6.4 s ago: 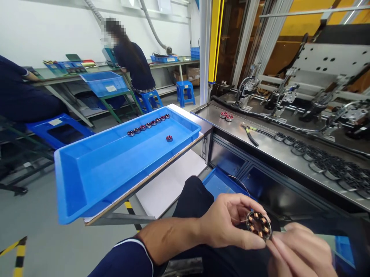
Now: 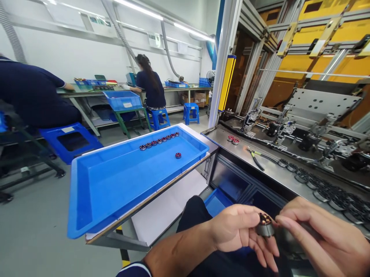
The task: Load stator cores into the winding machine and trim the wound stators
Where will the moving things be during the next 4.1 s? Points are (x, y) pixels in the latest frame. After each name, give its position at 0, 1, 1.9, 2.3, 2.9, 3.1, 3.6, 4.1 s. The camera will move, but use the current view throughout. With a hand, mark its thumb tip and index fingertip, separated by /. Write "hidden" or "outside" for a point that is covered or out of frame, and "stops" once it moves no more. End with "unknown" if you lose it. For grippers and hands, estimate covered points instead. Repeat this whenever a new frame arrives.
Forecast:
copper-wound stator: (265, 225) (259, 214) (277, 241) (272, 237) (268, 240) (267, 244) (249, 227) (221, 200)
left hand: (254, 215)/(275, 230) (267, 234)/(251, 212) (290, 273)/(282, 228) (285, 267)/(281, 228) (272, 255)/(284, 242) (270, 255)/(284, 242) (257, 249)/(259, 227) (225, 206)/(228, 198)
right hand: (280, 219)/(282, 232) (270, 229)/(270, 254) (275, 251)/(283, 238) (289, 251)/(290, 261) (304, 268)/(302, 263) (284, 266)/(285, 273) (271, 250)/(270, 235) (244, 191)/(248, 200)

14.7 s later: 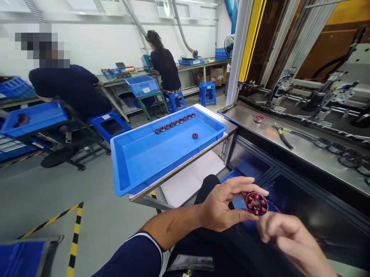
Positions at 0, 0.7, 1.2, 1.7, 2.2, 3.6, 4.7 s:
red-wound stator: (257, 205) (263, 196) (263, 208) (265, 198) (263, 201) (267, 208) (268, 205)
left hand: (261, 226)/(256, 181) (263, 213)/(264, 174) (268, 240)/(265, 182) (274, 228)/(274, 190) (276, 223)/(272, 192) (278, 226)/(279, 201) (281, 226)/(281, 196)
right hand: (278, 243)/(270, 245) (281, 230)/(268, 230) (278, 222)/(281, 249) (285, 221)/(290, 221) (280, 214)/(278, 224) (277, 213)/(283, 211) (292, 215)/(291, 224)

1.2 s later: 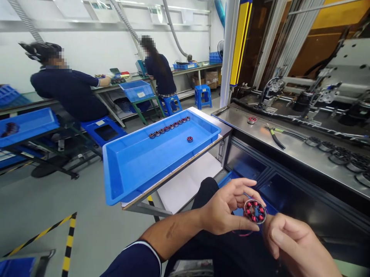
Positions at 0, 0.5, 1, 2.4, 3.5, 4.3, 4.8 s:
red-wound stator: (255, 212) (257, 201) (255, 204) (259, 211) (260, 208) (264, 211) (270, 221)
left hand: (260, 245)/(256, 184) (265, 232)/(265, 193) (268, 226)/(264, 195) (270, 229)/(269, 203) (273, 229)/(272, 199) (276, 238)/(274, 204) (285, 264)/(279, 218)
right hand: (269, 226)/(274, 253) (277, 224)/(282, 223) (272, 217)/(271, 227) (269, 216)/(274, 213) (283, 218)/(283, 227) (277, 233)/(280, 229) (278, 239)/(277, 238)

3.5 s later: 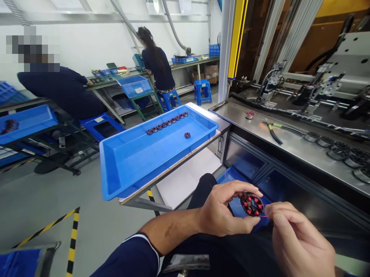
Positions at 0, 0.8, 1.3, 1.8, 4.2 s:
red-wound stator: (252, 205) (255, 208) (260, 218) (269, 221) (278, 229)
left hand: (263, 226)/(263, 196) (266, 235)/(266, 201) (272, 261)/(270, 215) (282, 256)/(277, 212) (269, 229)/(276, 216)
right hand: (275, 215)/(274, 223) (267, 230)/(270, 226) (267, 236)/(265, 235) unknown

